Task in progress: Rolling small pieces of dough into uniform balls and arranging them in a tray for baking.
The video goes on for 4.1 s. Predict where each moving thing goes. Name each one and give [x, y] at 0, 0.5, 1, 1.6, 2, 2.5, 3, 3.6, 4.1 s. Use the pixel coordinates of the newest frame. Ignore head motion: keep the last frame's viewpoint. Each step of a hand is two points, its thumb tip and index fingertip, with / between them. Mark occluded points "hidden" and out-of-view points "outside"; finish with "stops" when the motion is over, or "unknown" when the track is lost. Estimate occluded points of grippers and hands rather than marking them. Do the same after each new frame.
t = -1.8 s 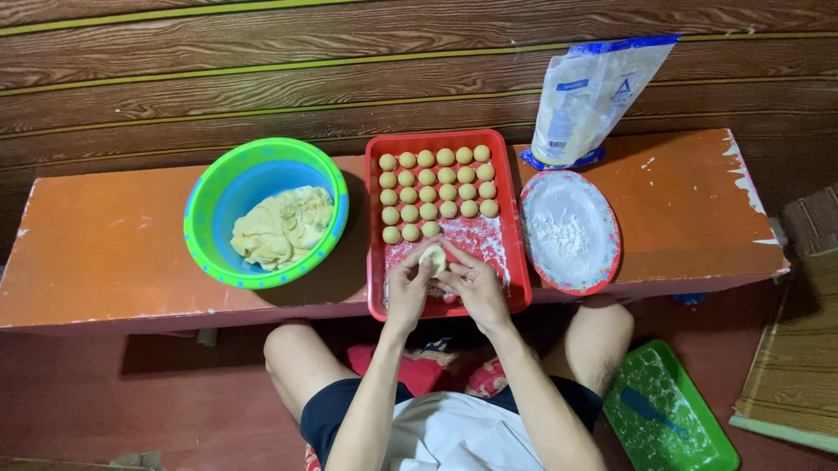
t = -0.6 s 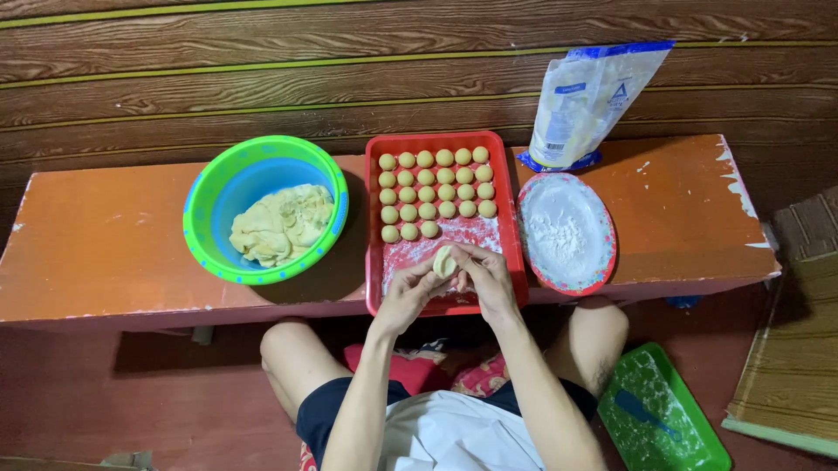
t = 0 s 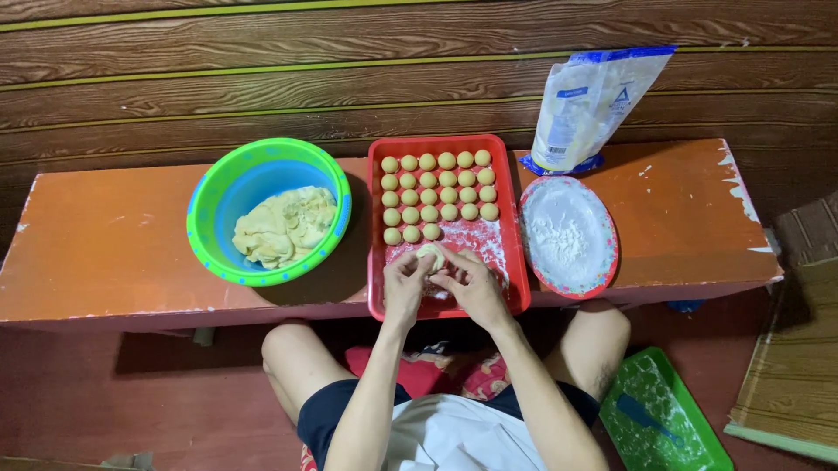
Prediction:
small pale dough piece: [431, 256] [441, 258] [441, 259] [429, 262] [431, 258] [431, 266] [458, 239] [467, 253] [464, 240]
left hand: [442, 250]/[443, 248] [409, 251]/[443, 256] [439, 246]/[451, 248] [434, 250]/[439, 247] [442, 253]/[445, 247] [433, 245]/[442, 243] [442, 258]/[426, 222] [421, 247]/[434, 231] [433, 247]/[440, 231]
right hand: [432, 282]/[437, 246] [431, 267]/[431, 237] [435, 254]/[424, 238] [424, 276]/[429, 224] [446, 279]/[435, 248] [430, 283]/[427, 245] [445, 240]/[449, 224] [463, 237]/[453, 231] [454, 245]/[470, 208]

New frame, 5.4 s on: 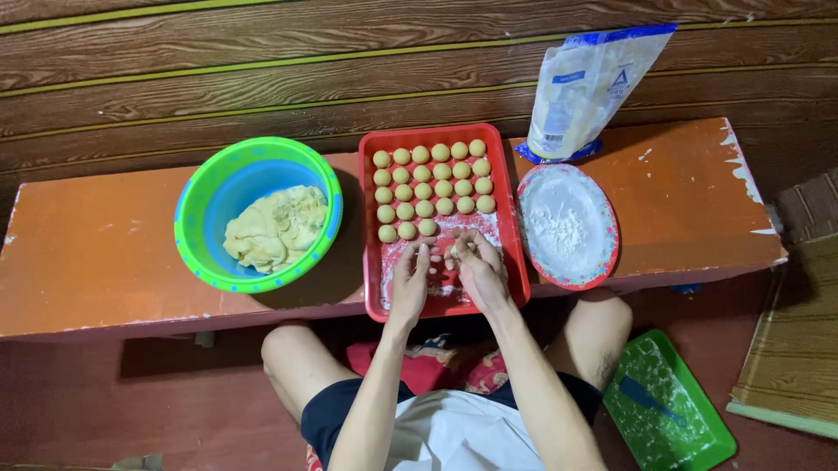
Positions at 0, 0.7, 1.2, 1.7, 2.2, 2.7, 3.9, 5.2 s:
small pale dough piece: [466, 250] [465, 245] [467, 242] [455, 242] [468, 244] [459, 251] [433, 258] [435, 255]
left hand: [423, 247]/[435, 240] [421, 245]/[434, 240] [419, 245]/[433, 239] [420, 245]/[434, 240] [420, 246]/[435, 242] [421, 245]/[435, 241] [432, 245]/[440, 250] [438, 257]/[439, 251]
right hand: [455, 239]/[455, 240] [442, 260]/[457, 232] [441, 255]/[458, 226] [447, 243]/[444, 224] [449, 241]/[452, 248] [448, 254]/[438, 247] [427, 268]/[425, 228] [441, 255]/[427, 240]

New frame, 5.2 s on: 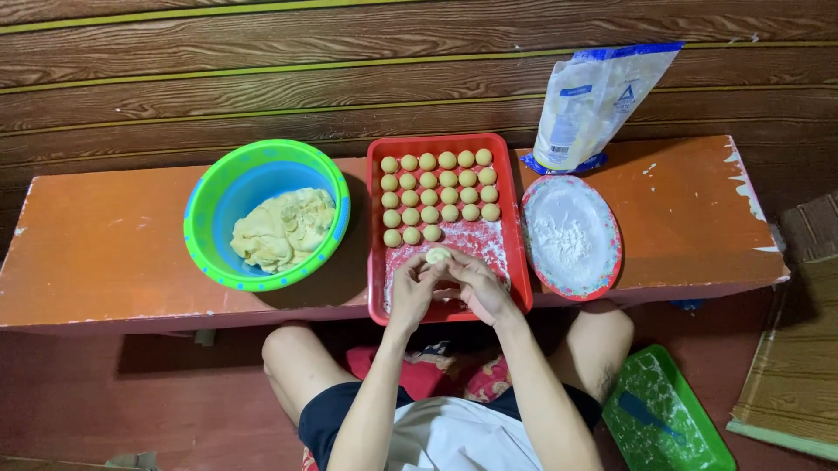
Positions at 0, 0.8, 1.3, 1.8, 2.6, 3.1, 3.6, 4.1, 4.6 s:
small pale dough piece: [439, 258] [428, 264] [433, 261] [438, 271] [442, 268] [390, 273] stops
left hand: [442, 260]/[443, 255] [427, 250]/[437, 250] [428, 254]/[448, 265] [420, 238]/[408, 204] [448, 249]/[468, 251] [409, 256]/[406, 276] stops
right hand: [445, 259]/[432, 243] [424, 276]/[423, 239] [430, 258]/[420, 236] [439, 250]/[441, 224] [424, 214]/[433, 179] [571, 239]/[565, 224] [560, 226]/[558, 216] [467, 266]/[456, 262] [447, 298]/[461, 268]

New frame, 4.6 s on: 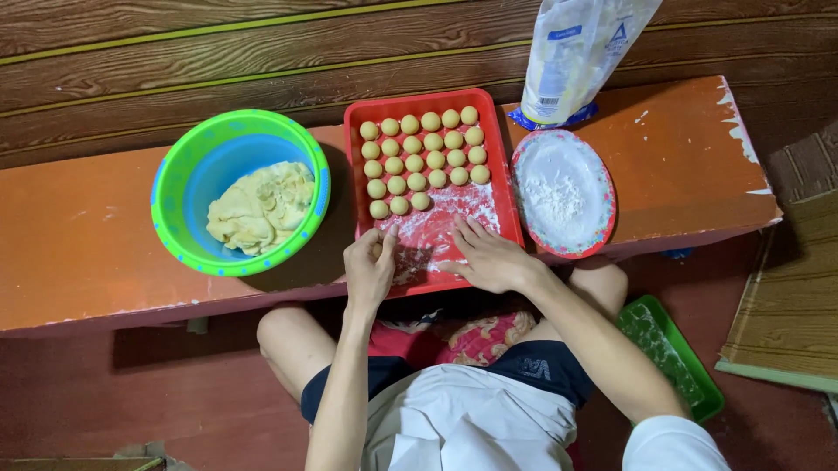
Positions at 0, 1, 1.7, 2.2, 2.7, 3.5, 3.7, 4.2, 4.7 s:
small pale dough piece: [376, 250] [369, 249] [358, 247] [361, 244] [446, 249] [437, 240] [423, 261] [398, 205] [421, 223]
left hand: [394, 231]/[396, 247] [367, 225]/[387, 224] [362, 222]/[376, 220] [366, 221]/[373, 223] [434, 205]/[435, 179] [386, 224]/[425, 184] [388, 216]/[416, 173] [373, 202]/[419, 195] [417, 216]/[419, 207]
right hand: [442, 267]/[454, 235] [432, 284]/[456, 253] [384, 285]/[404, 287] [447, 252]/[441, 236] [444, 184]/[442, 171] [433, 204]/[423, 140] [420, 260]/[404, 176] [437, 211]/[432, 200] [423, 235]/[424, 209]

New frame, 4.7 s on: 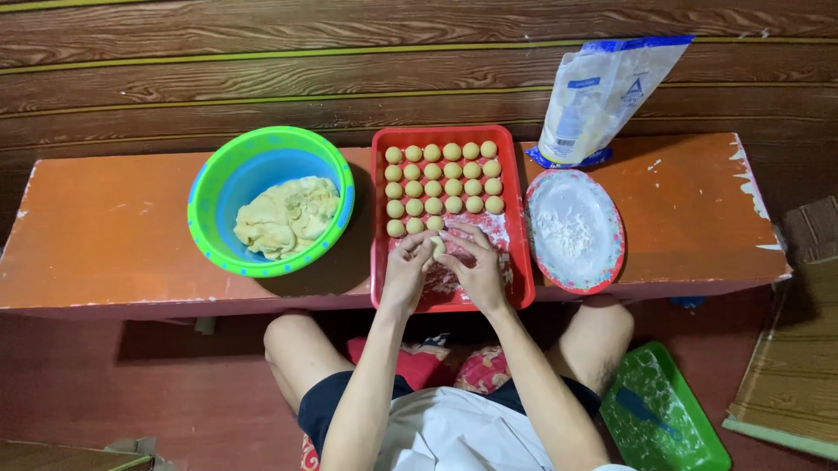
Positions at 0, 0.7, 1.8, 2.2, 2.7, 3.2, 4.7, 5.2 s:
small pale dough piece: [436, 246] [447, 247] [451, 247] [444, 252] [444, 256] [438, 263] [442, 236] [447, 242]
left hand: [433, 239]/[435, 231] [441, 245]/[441, 231] [456, 255]/[445, 234] [431, 210]/[428, 196] [413, 239]/[445, 212] [376, 234]/[424, 209] [451, 236]/[437, 219] [441, 232]/[454, 235]
right hand: [437, 257]/[440, 233] [452, 244]/[446, 235] [453, 240]/[441, 253] [434, 255]/[430, 244] [424, 231]/[425, 197] [437, 249]/[427, 192] [449, 248]/[441, 221] [438, 250]/[440, 228]

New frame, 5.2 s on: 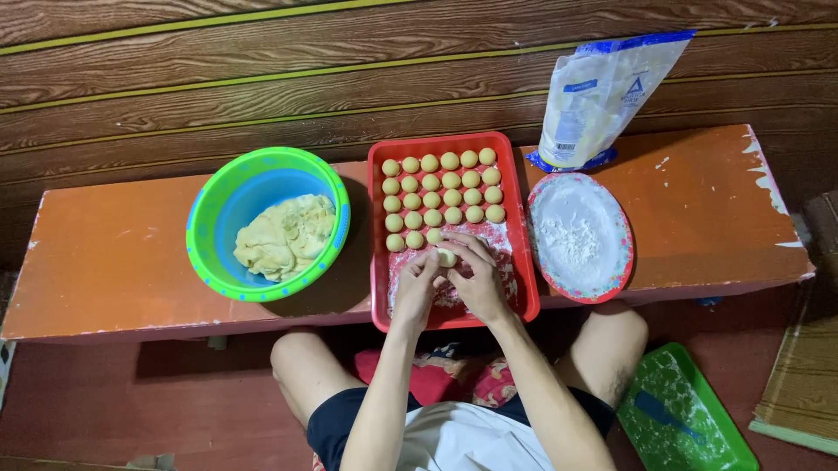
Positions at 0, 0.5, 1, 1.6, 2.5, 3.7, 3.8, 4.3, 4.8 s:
small pale dough piece: [445, 258] [442, 254] [441, 258] [439, 261] [458, 269] [421, 304] [433, 296] [429, 288] [432, 272]
left hand: [439, 248]/[452, 249] [442, 248]/[447, 243] [439, 249]/[443, 246] [426, 247]/[442, 249] [463, 275]/[445, 233] [370, 252]/[420, 215] [362, 289]/[403, 224] [432, 254]/[413, 222] [391, 241]/[422, 226]
right hand: [436, 267]/[436, 244] [440, 266]/[438, 242] [437, 270]/[435, 244] [431, 273]/[432, 247] [458, 238]/[450, 216] [416, 285]/[409, 222] [414, 279]/[407, 216] [432, 244]/[432, 218] [422, 286]/[424, 262]

